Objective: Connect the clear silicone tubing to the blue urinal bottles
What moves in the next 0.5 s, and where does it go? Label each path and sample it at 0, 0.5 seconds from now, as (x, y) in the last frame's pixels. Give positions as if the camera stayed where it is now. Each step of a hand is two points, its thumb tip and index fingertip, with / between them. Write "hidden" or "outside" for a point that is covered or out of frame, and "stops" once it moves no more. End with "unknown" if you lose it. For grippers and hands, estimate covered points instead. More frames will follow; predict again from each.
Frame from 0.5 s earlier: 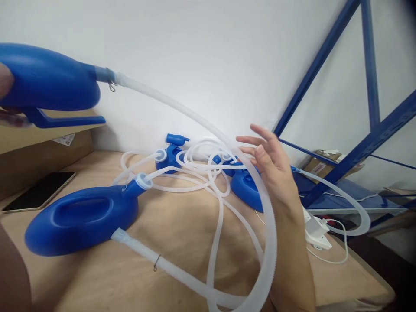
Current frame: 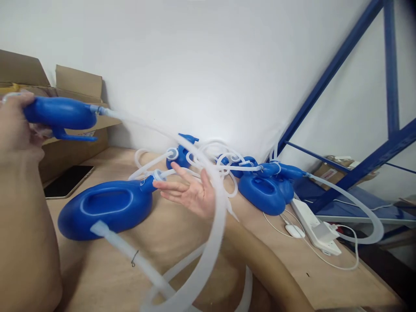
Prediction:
right hand: (200, 166)/(164, 162) (140, 210)/(137, 184)

